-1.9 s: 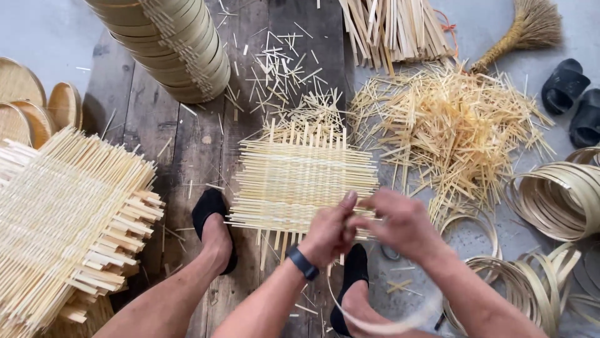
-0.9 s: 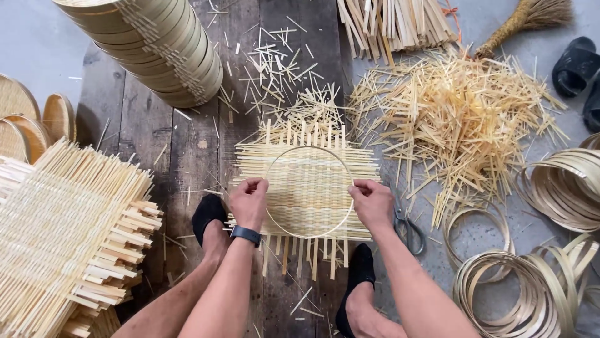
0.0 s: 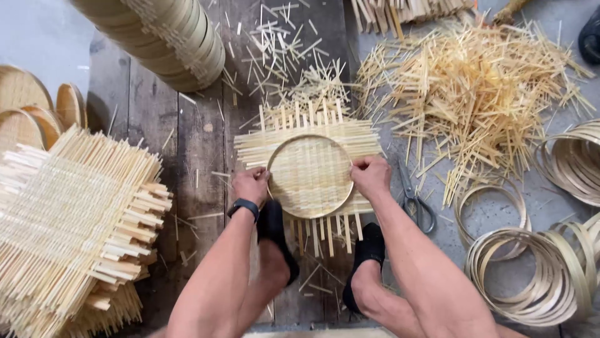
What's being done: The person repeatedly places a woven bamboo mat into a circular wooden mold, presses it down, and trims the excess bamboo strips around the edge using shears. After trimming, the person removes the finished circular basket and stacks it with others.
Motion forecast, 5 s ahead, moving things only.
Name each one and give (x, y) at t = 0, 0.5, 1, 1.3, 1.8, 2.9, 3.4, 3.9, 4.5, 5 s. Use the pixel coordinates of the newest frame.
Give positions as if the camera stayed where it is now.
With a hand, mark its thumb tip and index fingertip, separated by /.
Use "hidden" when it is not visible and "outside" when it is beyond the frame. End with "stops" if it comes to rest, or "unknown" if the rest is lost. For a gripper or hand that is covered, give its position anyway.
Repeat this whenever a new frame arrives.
woven bamboo mat: (309, 171) (309, 171) (305, 161) (313, 155) (309, 168) (329, 201) (333, 185) (324, 176) (328, 175) (335, 178)
round wooden mold: hidden hidden hidden hidden hidden (324, 202) (328, 186) (323, 175) (325, 175) (333, 182)
metal shears: (413, 203) (413, 203) (413, 203) (413, 203) (413, 203) (414, 196) (412, 224) (392, 200) (388, 171) (398, 168)
left hand: (266, 172)/(262, 169) (268, 176)/(264, 174) (287, 143)/(282, 132) (300, 127)/(302, 124) (302, 129)/(303, 137) (317, 241)/(331, 232) (335, 211)/(344, 171) (347, 185)/(313, 155) (346, 191)/(319, 159) (345, 203)/(335, 162)
right hand: (351, 168)/(353, 165) (349, 170)/(354, 165) (302, 197)/(306, 159) (290, 210)/(286, 176) (316, 128)/(314, 127) (401, 221)/(416, 206) (392, 243)/(406, 245) (372, 225)/(392, 216) (382, 196)/(392, 194) (395, 195)/(399, 190)

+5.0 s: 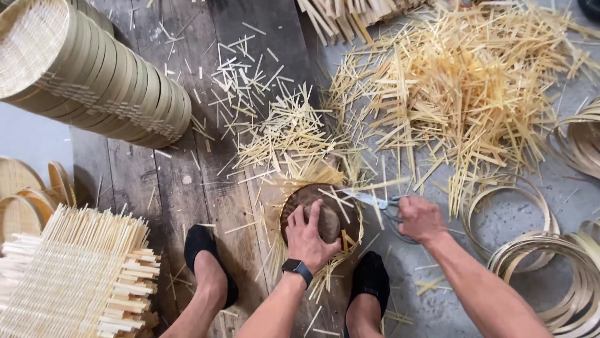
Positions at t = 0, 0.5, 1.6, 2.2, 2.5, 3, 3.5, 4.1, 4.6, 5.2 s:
woven bamboo mat: (320, 220) (322, 226) (317, 226) (317, 228) (323, 230) (320, 235) (320, 234) (317, 233) (318, 236) (317, 238)
round wooden mold: (321, 221) (323, 226) (318, 226) (318, 228) (324, 230) (321, 234) (321, 234) (317, 233) (319, 235) (316, 239)
metal shears: (382, 205) (386, 205) (376, 203) (374, 205) (372, 207) (367, 210) (367, 212) (376, 215) (369, 209) (419, 193)
left hand: (337, 241)/(319, 200) (328, 254)/(336, 209) (335, 254)/(329, 209) (332, 254)/(322, 211) (339, 253)/(325, 207) (330, 262)/(333, 214) (331, 256)/(321, 212) (329, 254)/(320, 213) (323, 265)/(332, 226) (297, 199)/(290, 194)
right hand: (400, 216)/(403, 210) (394, 213)/(402, 202) (395, 215)/(394, 206) (392, 213)/(392, 203) (385, 217)/(387, 200) (383, 213)/(388, 204) (378, 220)/(386, 209) (390, 213)/(390, 206) (384, 215)/(389, 208) (413, 218)/(439, 204)

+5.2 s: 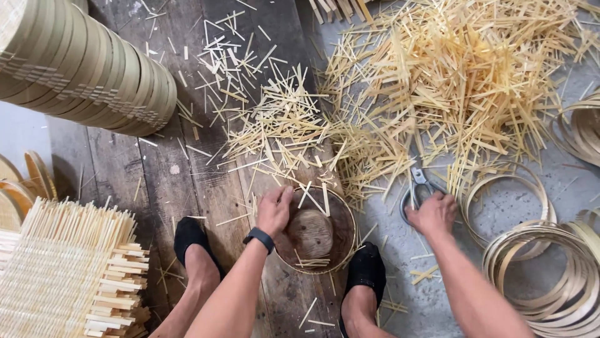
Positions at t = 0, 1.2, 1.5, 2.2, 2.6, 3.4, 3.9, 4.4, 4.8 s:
woven bamboo mat: (313, 230) (319, 225) (316, 222) (323, 209) (330, 209) (286, 208) (163, 75) outside outside
round wooden mold: (312, 231) (319, 227) (314, 218) (333, 223) (338, 230) (394, 225) (351, 241) (352, 249) (354, 247)
left hand: (292, 191)/(285, 186) (282, 219)/(279, 216) (279, 224)/(283, 223) (295, 240)/(292, 223) (321, 232)/(315, 212) (258, 245)/(254, 229) (150, 153)/(166, 140) outside/(2, 57) (17, 82)/(13, 57)
right hand: (409, 208)/(435, 194) (357, 226)/(357, 230) (354, 233)/(350, 236) (339, 237)/(354, 204) (325, 243)/(341, 211) (430, 247)/(408, 236) (376, 247)/(366, 225) (372, 256)/(368, 228) (371, 250)/(371, 229)

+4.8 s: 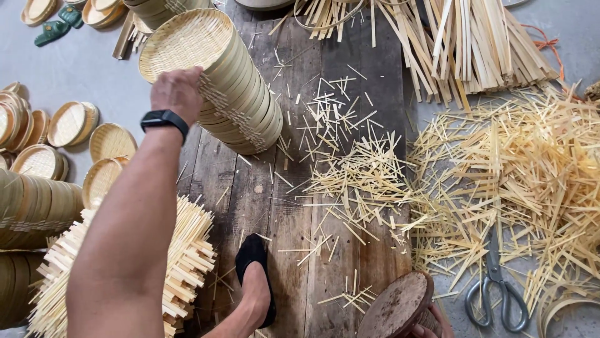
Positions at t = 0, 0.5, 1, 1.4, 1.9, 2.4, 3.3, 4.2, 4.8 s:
round wooden mold: (397, 307) (366, 258) (360, 251) (364, 254) hidden hidden hidden hidden hidden
woven bamboo mat: (169, 258) (169, 258) (109, 263) (109, 240) (354, 257) (362, 258) stops
thin bamboo hoop strip: hidden hidden hidden hidden hidden hidden (570, 267) (422, 248) (379, 283)
left hand: (194, 83)/(199, 66) (225, 247)/(232, 219) (171, 298)/(176, 288) (149, 233)/(148, 234) (338, 334)/(340, 324) (342, 305)/(369, 268) (357, 305)/(371, 263) outside/(430, 330) (319, 220)/(321, 241)
right hand: (417, 317)/(418, 295) (432, 278)/(410, 269) (386, 260)/(378, 254) (401, 288)/(397, 280) (432, 274)/(413, 267) (423, 282)/(413, 274) outside (540, 239)/(491, 248) (454, 241)/(456, 274)

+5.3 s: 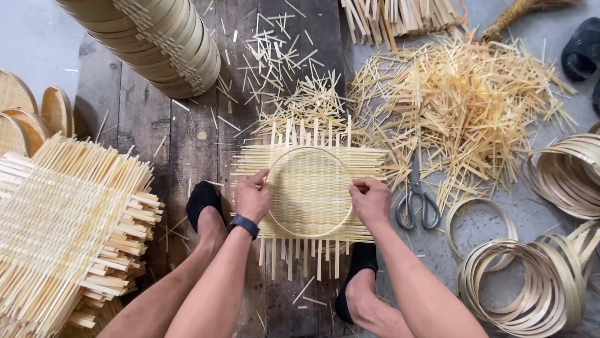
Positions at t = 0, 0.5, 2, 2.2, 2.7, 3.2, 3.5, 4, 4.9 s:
round wooden mold: hidden hidden hidden hidden hidden hidden hidden (319, 210) (321, 193)
metal shears: (416, 193) (416, 193) (416, 193) (416, 193) (416, 193) (416, 193) (416, 193) (413, 191) (371, 194)
woven bamboo mat: (309, 193) (309, 193) (318, 177) (319, 175) (314, 190) (314, 184) (334, 167) (321, 209) (324, 195)
thin bamboo hoop strip: (309, 192) (309, 191) (321, 188) (318, 182) (314, 192) hidden hidden hidden hidden
left hand: (267, 182)/(265, 171) (266, 187)/(265, 178) (312, 154)/(315, 145) (311, 148)/(312, 145) (310, 147)/(311, 149) (315, 160)/(309, 143) (326, 172)/(313, 161) (304, 238)/(304, 217) (336, 216)/(315, 171)
right hand: (351, 188)/(354, 186) (349, 188)/(354, 186) (291, 231)/(297, 189) (290, 222)/(292, 189) (323, 150)/(321, 147) (382, 140)/(379, 141) (453, 198)/(455, 203) (403, 214)/(423, 204) (370, 211)/(385, 197)

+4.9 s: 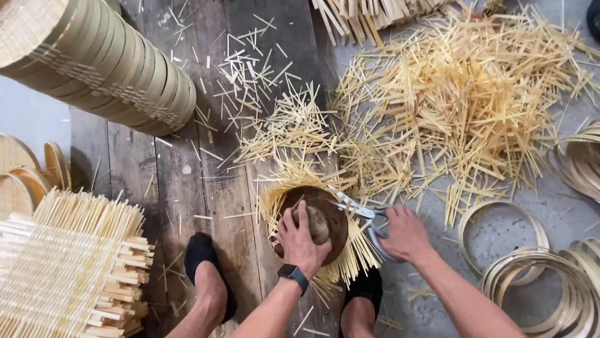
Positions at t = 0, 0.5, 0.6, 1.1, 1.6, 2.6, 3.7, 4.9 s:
round wooden mold: (310, 225) (315, 230) (314, 233) (307, 229) (308, 233) (315, 233) stops
left hand: (330, 248)/(301, 203) (319, 256)/(317, 207) (318, 256)/(316, 208) (314, 255)/(305, 206) (330, 244)/(304, 206) (326, 249)/(312, 208) (320, 263)/(322, 220) (327, 260)/(328, 220)
right hand: (372, 234)/(389, 215) (377, 220)/(386, 212) (386, 217)/(391, 217) (385, 217)/(390, 211) (378, 213)/(385, 206) (373, 218)/(381, 205) (376, 218)/(385, 207) (387, 218)/(391, 208)

